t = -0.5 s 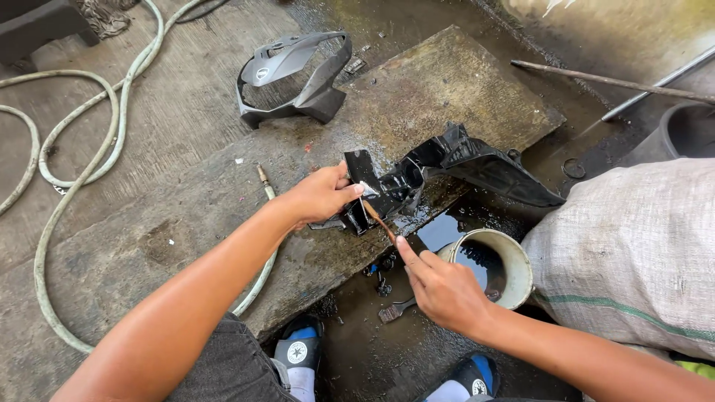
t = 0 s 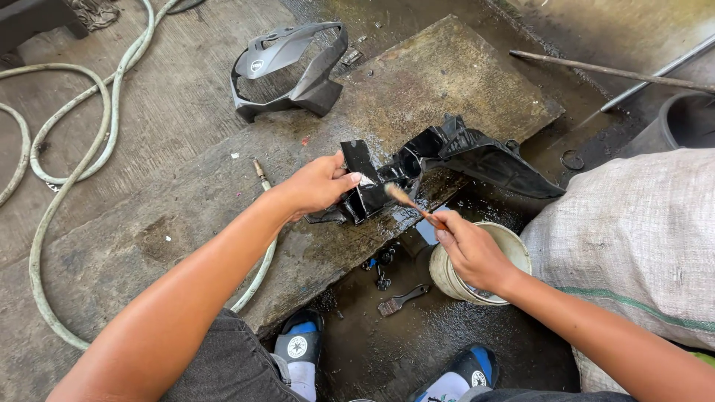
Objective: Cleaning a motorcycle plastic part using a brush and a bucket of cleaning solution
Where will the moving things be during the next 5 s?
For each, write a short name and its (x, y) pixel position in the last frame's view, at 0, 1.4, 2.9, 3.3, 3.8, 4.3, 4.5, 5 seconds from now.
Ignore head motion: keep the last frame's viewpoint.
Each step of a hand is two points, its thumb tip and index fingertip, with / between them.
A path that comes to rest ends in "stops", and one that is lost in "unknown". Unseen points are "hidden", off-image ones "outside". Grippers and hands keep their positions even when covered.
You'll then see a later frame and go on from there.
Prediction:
long black plastic motorcycle fender: (430, 156) (432, 151) (398, 177) (390, 193) (383, 180) stops
orange-brown toothbrush: (417, 208) (436, 191) (489, 268) (494, 264) (426, 209) (419, 196) (424, 187) (409, 187)
left hand: (354, 177)/(339, 155) (351, 177)/(337, 155) (328, 258)/(338, 224) (324, 273)/(338, 246) (320, 239)/(334, 215) (322, 237)/(336, 214) (322, 234)/(336, 210) (327, 233)/(337, 211)
right hand: (442, 234)/(432, 222) (461, 208)/(452, 199) (520, 276)/(520, 282) (518, 267)/(521, 273) (445, 236)/(439, 229) (437, 218)/(430, 212) (440, 211)/(435, 203) (423, 212)/(420, 209)

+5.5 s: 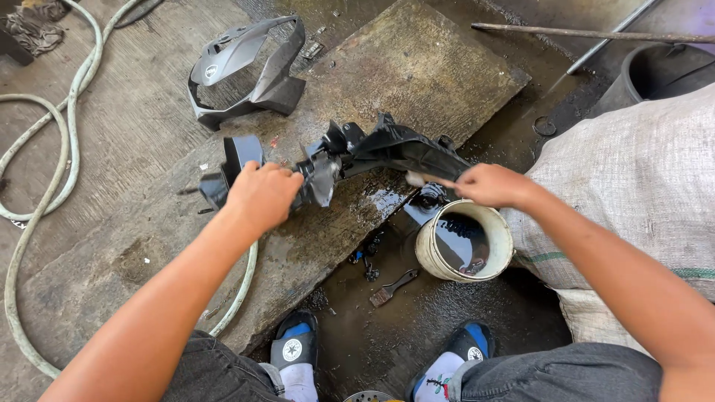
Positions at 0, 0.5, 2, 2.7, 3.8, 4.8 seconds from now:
orange-brown toothbrush: (436, 180) hidden (332, 167) (311, 197) (333, 189) (348, 179)
left hand: (282, 190)/(290, 181) (285, 180)/(281, 177) (280, 178)/(278, 169) (281, 180)/(277, 170) (281, 179)/(279, 167) (281, 178)/(285, 161)
right hand: (459, 192)/(461, 197) (463, 257)/(461, 251) (349, 196)/(345, 182) (325, 223)/(317, 209) (346, 214)/(343, 202) (362, 201)/(357, 190)

